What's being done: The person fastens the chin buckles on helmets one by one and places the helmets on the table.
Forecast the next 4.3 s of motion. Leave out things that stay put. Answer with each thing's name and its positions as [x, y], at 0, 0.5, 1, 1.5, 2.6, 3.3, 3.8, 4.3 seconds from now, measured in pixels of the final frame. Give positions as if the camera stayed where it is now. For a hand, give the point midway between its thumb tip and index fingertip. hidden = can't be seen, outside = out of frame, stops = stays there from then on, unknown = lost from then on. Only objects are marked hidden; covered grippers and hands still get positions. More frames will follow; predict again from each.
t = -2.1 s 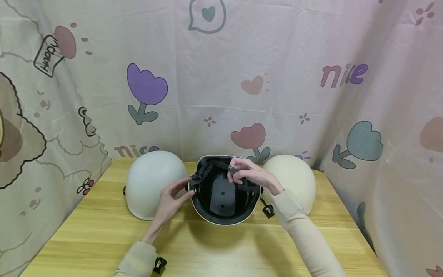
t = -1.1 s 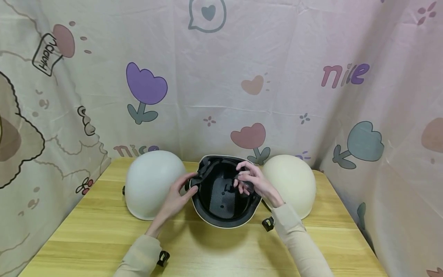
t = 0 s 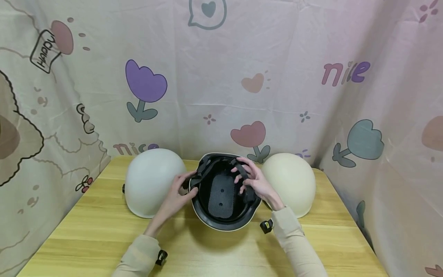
left hand: [192, 181] [189, 182] [191, 183] [197, 186] [209, 183] [204, 180] [203, 184] [205, 190]
right hand: [235, 171] [237, 170] [237, 172] [236, 173] [235, 174] [230, 175] [226, 181] [221, 182]

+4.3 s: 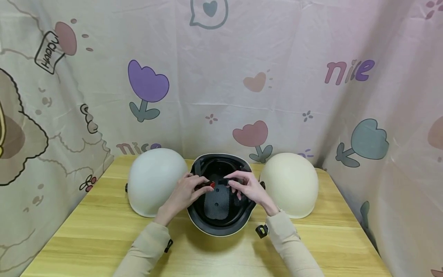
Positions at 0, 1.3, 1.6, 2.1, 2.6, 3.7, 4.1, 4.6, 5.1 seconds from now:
white helmet with black lining and chin strap: [221, 194] [221, 194] [221, 194] [221, 194] [220, 190] [221, 188] [220, 186] stops
left hand: [206, 190] [208, 195] [209, 196] [206, 192] [202, 188] [187, 183] [184, 180] stops
right hand: [222, 182] [218, 190] [214, 191] [216, 189] [231, 180] [244, 185] stops

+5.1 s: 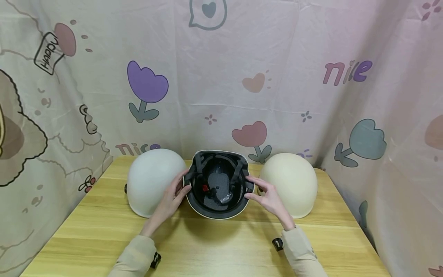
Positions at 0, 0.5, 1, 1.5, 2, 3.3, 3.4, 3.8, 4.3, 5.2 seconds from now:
right hand: [242, 187] [244, 187] [244, 190] [243, 191] [243, 192] [241, 195] [240, 195] [239, 196] [237, 198] [236, 197]

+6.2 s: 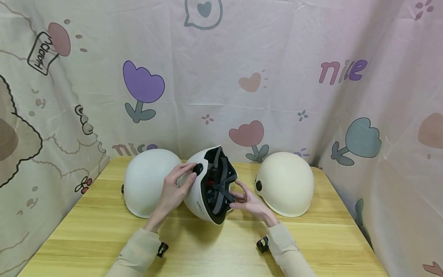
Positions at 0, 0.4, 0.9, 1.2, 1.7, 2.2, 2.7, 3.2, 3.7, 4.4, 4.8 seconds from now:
right hand: [229, 194] [228, 194] [227, 191] [226, 186] [220, 176] [210, 168] [202, 164] [201, 164] [202, 165] [209, 159] [213, 159]

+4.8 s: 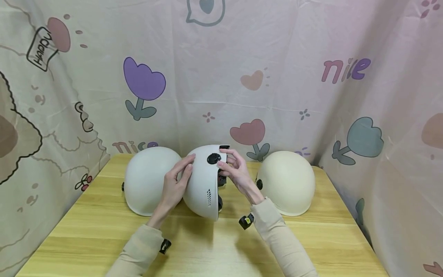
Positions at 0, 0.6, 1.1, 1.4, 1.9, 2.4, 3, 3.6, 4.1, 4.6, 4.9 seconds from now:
white helmet with black lining and chin strap: [206, 181] [206, 181] [209, 180] [212, 179] [216, 179] [220, 180] [222, 180] [224, 181] [223, 182] stops
left hand: [188, 162] [189, 163] [191, 165] [192, 167] [194, 169] [197, 172] [194, 176] [190, 182] stops
right hand: [214, 158] [218, 157] [225, 156] [230, 155] [235, 157] [242, 159] [245, 159] [246, 161] [244, 167] [244, 171] [245, 172]

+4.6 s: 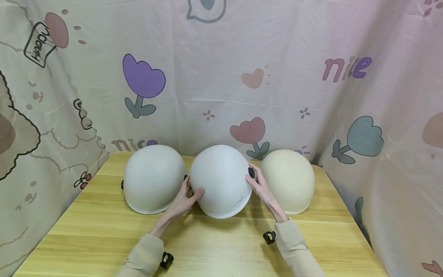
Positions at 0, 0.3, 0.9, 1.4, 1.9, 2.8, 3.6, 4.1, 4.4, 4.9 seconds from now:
right hand: [244, 170] [245, 171] [246, 173] [243, 179] [240, 183] [239, 184] unknown

